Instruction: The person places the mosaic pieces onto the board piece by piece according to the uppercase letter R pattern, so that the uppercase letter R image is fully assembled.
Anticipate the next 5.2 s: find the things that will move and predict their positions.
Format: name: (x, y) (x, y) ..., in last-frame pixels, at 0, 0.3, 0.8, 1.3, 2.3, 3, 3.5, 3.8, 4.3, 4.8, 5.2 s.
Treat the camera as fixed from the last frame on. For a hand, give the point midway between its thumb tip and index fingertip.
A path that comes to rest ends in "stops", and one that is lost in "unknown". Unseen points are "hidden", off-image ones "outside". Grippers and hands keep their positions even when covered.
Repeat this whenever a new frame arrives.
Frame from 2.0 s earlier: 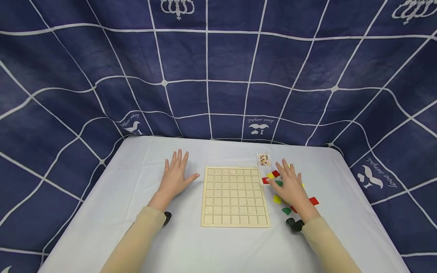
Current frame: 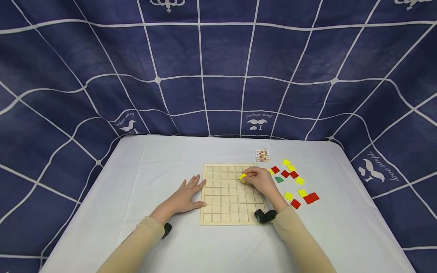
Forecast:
yellow square tile: (243, 177) (228, 175) stops
red square tile: (275, 170) (275, 170) (275, 170) (275, 170) (275, 169) (269, 165) (235, 173) (232, 175) stops
right hand: (241, 178) (224, 174) (221, 176) (229, 170) (275, 173) (267, 168) (233, 174) (229, 175) (229, 175) (258, 164) (267, 171)

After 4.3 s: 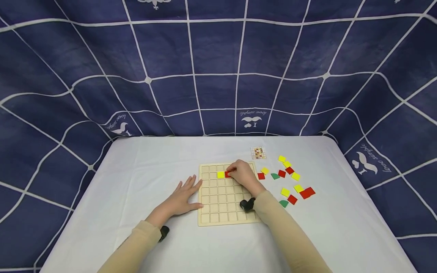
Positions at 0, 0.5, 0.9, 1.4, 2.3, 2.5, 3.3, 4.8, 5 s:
yellow square tile: (265, 171) (265, 171) (265, 171) (266, 171) (242, 169) (236, 172) stops
right hand: (225, 174) (254, 162) (263, 168) (264, 173) (241, 168) (234, 171) (233, 173) (272, 184) (267, 179)

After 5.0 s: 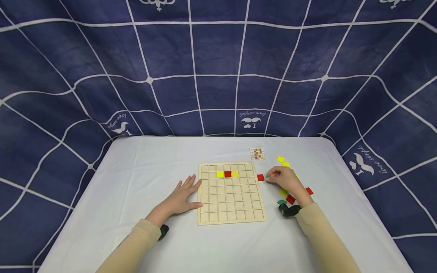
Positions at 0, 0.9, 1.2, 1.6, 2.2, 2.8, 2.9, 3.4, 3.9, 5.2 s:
green quarter-circle tile: (268, 176) (242, 173) stops
red square tile: (260, 177) (260, 177) (260, 177) (260, 177) (260, 177) (262, 178) (260, 176) (247, 180) stops
right hand: (266, 179) (239, 173) (238, 173) (240, 173) (258, 173) (259, 181) (258, 179) (244, 180) (241, 181) (275, 174)

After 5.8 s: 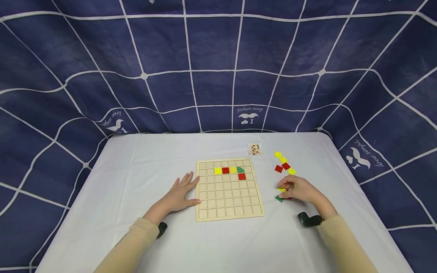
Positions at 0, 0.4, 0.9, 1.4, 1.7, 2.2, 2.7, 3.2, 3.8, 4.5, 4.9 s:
green quarter-circle tile: (279, 199) (280, 197) (274, 196) (257, 180) (249, 184) (242, 185) stops
yellow square tile: (282, 190) (282, 190) (282, 190) (282, 190) (282, 190) (282, 190) (282, 190) (282, 190) (282, 190) (279, 185) (257, 179)
right hand: (277, 194) (277, 202) (272, 199) (253, 182) (246, 182) (241, 184) (241, 185) (243, 183) (275, 183) (276, 189) (256, 180)

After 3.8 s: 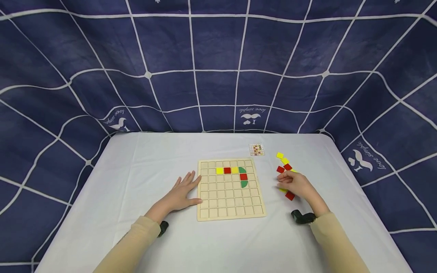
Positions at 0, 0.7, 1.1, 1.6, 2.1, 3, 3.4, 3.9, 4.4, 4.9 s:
yellow square tile: (283, 190) (281, 186) (259, 179) (239, 184) stops
red square tile: (281, 169) (281, 169) (281, 169) (281, 169) (281, 169) (280, 168) (280, 168) (280, 170) (258, 167) (231, 181)
right hand: (276, 184) (277, 190) (258, 180) (236, 184) (232, 185) (269, 166) (278, 170) (278, 173) (256, 170) (229, 181)

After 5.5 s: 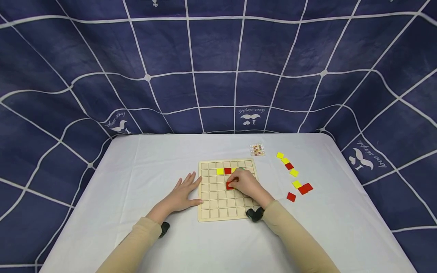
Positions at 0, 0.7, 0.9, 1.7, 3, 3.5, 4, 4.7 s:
yellow square tile: (285, 161) (285, 161) (285, 161) (285, 160) (234, 174) (220, 186) stops
right hand: (225, 186) (230, 180) (240, 172) (287, 159) (232, 174) (217, 186) (217, 187) (248, 178)

